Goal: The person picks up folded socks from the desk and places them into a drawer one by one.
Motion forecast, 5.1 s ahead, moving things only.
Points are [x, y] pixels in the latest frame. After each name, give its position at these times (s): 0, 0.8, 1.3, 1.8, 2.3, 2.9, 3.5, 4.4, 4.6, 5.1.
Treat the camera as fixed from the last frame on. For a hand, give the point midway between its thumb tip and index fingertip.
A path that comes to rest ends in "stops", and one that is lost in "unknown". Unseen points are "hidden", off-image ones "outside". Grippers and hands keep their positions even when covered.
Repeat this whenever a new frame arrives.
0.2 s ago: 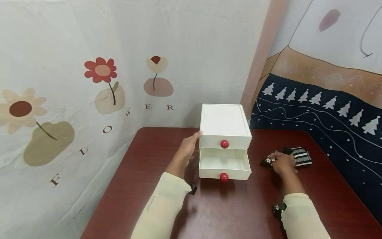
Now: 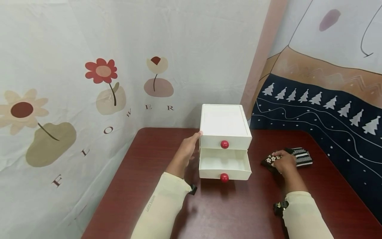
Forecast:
dark folded socks with white flowers: [272, 161] [273, 159] [271, 159] [270, 158] [270, 156] [256, 158] [238, 158] [225, 161] [224, 161] [221, 161]

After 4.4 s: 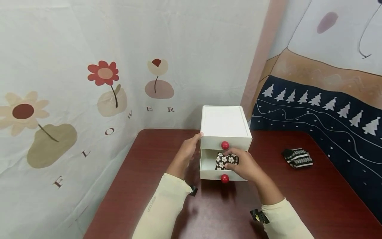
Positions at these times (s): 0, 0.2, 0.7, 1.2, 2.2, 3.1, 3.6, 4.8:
white drawer with red knob: [224, 172] [224, 172] [224, 172] [224, 172] [225, 171] [224, 163] [223, 158] [222, 155]
right hand: [220, 161] [218, 162] [217, 160] [225, 159] [220, 178] [218, 170] [217, 163] [217, 158]

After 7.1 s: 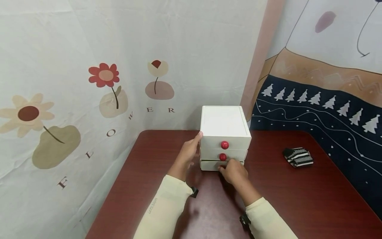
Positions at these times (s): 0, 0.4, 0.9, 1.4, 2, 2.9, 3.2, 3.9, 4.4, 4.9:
white drawer with red knob: [220, 165] [221, 168] [221, 172] [221, 176] [222, 178] stops
right hand: [218, 171] [218, 175] [218, 180] [218, 186] [219, 189] [241, 185] [254, 177] [277, 153] [293, 151] [293, 156]

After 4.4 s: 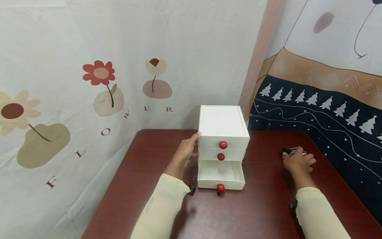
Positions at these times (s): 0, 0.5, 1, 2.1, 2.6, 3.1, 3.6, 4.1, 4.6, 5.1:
black and white striped folded socks: [294, 153] [291, 154] [288, 156] [268, 158] [248, 168] [229, 170] [224, 171] [222, 171] [217, 170] [215, 169]
right hand: [290, 151] [291, 156] [286, 157] [263, 156] [242, 167] [227, 166] [225, 167] [222, 167] [217, 167] [214, 172]

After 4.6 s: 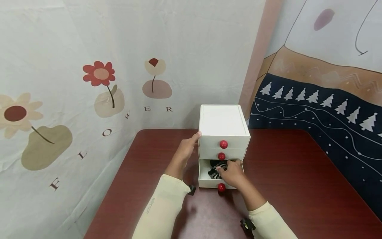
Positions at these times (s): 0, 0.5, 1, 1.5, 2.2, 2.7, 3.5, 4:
white drawer with red knob: [221, 181] [221, 181] [221, 181] [221, 181] [221, 182] [221, 177] [220, 166] [220, 164]
right hand: [218, 166] [215, 172] [217, 172] [217, 180] [216, 191] [217, 186] [216, 172] [216, 169]

